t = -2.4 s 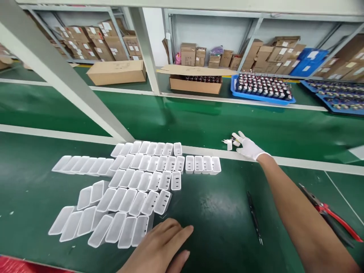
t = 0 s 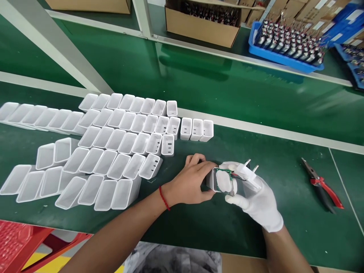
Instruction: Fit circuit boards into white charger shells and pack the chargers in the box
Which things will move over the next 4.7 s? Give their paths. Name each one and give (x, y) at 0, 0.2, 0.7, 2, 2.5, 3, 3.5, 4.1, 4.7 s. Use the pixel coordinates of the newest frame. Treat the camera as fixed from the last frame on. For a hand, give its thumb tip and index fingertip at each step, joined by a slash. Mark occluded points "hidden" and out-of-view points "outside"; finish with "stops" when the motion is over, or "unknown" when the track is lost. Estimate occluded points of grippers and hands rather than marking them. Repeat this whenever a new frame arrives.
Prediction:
circuit board with wired white plug cap: (229, 180) (226, 179) (226, 181) (225, 186) (226, 182) (218, 169) (219, 173) (204, 170) (204, 178)
white charger shell: (213, 180) (214, 180) (214, 182) (215, 186) (216, 187) (214, 177) (217, 179) (207, 175) (209, 179)
left hand: (212, 189)/(218, 169) (212, 188)/(218, 169) (210, 188)/(218, 168) (214, 188)/(219, 169) (215, 185)/(219, 170) (220, 188)/(211, 168) (212, 184)/(219, 173) (214, 183)/(214, 163) (216, 182)/(215, 164)
right hand: (224, 196)/(225, 168) (221, 194)/(223, 167) (219, 192)/(223, 168) (218, 199)/(226, 165) (217, 185)/(218, 166) (224, 185)/(219, 175) (215, 185)/(219, 170) (216, 181)/(210, 159) (221, 182)/(208, 162)

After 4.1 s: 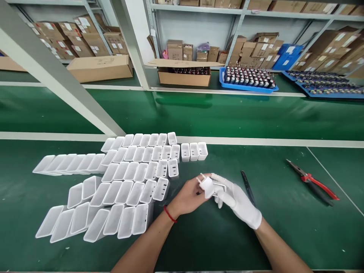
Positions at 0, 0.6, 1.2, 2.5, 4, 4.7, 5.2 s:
circuit board with wired white plug cap: (208, 187) (212, 191) (220, 190) (238, 160) (220, 163) (210, 165) (207, 166)
white charger shell: (212, 190) (215, 191) (216, 192) (239, 181) (213, 182) (206, 181) (207, 187)
black tweezers: (248, 187) (248, 187) (248, 187) (248, 187) (248, 187) (248, 187) (271, 210)
left hand: (216, 193)/(214, 176) (217, 190)/(215, 177) (216, 192)/(217, 178) (213, 187)/(216, 186) (206, 185)/(208, 186) (216, 197)/(207, 170) (218, 200)/(208, 172)
right hand: (217, 190)/(211, 174) (220, 189)/(208, 176) (219, 191)/(217, 201) (245, 171)/(231, 164) (219, 177)/(212, 172) (254, 178)/(260, 172) (258, 207)/(261, 201)

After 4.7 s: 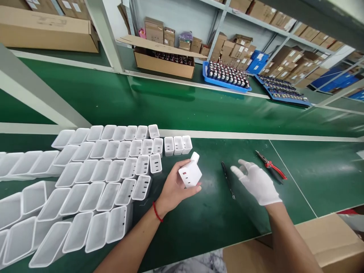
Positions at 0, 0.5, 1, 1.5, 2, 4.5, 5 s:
circuit board with wired white plug cap: (195, 159) (193, 159) (195, 162) (195, 162) (198, 157) hidden (275, 118)
white charger shell: (190, 174) (193, 180) (195, 182) (195, 182) (195, 176) hidden (270, 126)
black tweezers: (227, 180) (249, 194) (225, 198) (231, 199) (228, 169) stops
right hand: (231, 167)/(236, 162) (238, 193)/(241, 187) (209, 195)/(211, 189) (216, 196)/(217, 190) (224, 169)/(231, 168) outside outside

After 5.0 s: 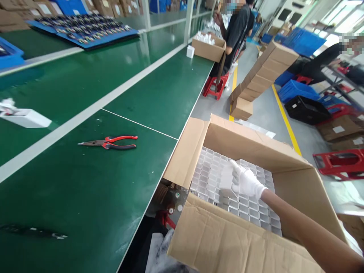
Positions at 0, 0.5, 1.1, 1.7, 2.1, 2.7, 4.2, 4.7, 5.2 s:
row of white charger shells: (227, 180) hidden hidden outside outside outside hidden hidden outside
row of white charger shells: hidden hidden hidden hidden hidden hidden (225, 194) (236, 196) (221, 184)

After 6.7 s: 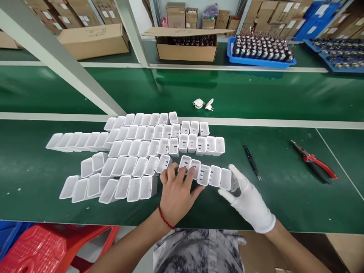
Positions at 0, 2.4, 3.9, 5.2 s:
row of white charger shells: (205, 174) (192, 161) stops
circuit board with wired white plug cap: (202, 104) (268, 153) (275, 163) (253, 167)
white charger shell: (226, 179) (241, 172) (245, 185) (238, 173)
left hand: (200, 183)/(194, 170) (246, 182)/(247, 166) (260, 202)/(252, 173) (242, 183)/(244, 163)
right hand: (223, 186)/(230, 165) (267, 159)/(258, 139) (282, 178)/(273, 154) (251, 179)/(254, 162)

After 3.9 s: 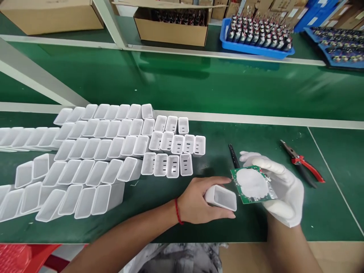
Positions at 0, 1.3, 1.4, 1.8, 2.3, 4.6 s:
circuit board with wired white plug cap: (253, 184) (229, 180) (229, 180) (228, 182) (227, 181) (203, 171)
white charger shell: (221, 198) (217, 181) (216, 181) (217, 182) (220, 186) (212, 169)
left hand: (236, 220)/(232, 183) (221, 192)/(225, 169) (221, 191)/(226, 169) (220, 191)/(226, 169) (223, 195)/(219, 172) unknown
right hand: (263, 198)/(256, 164) (230, 191)/(232, 172) (230, 191)/(231, 173) (228, 190)/(228, 173) (239, 185)/(249, 148) (206, 200)/(196, 162)

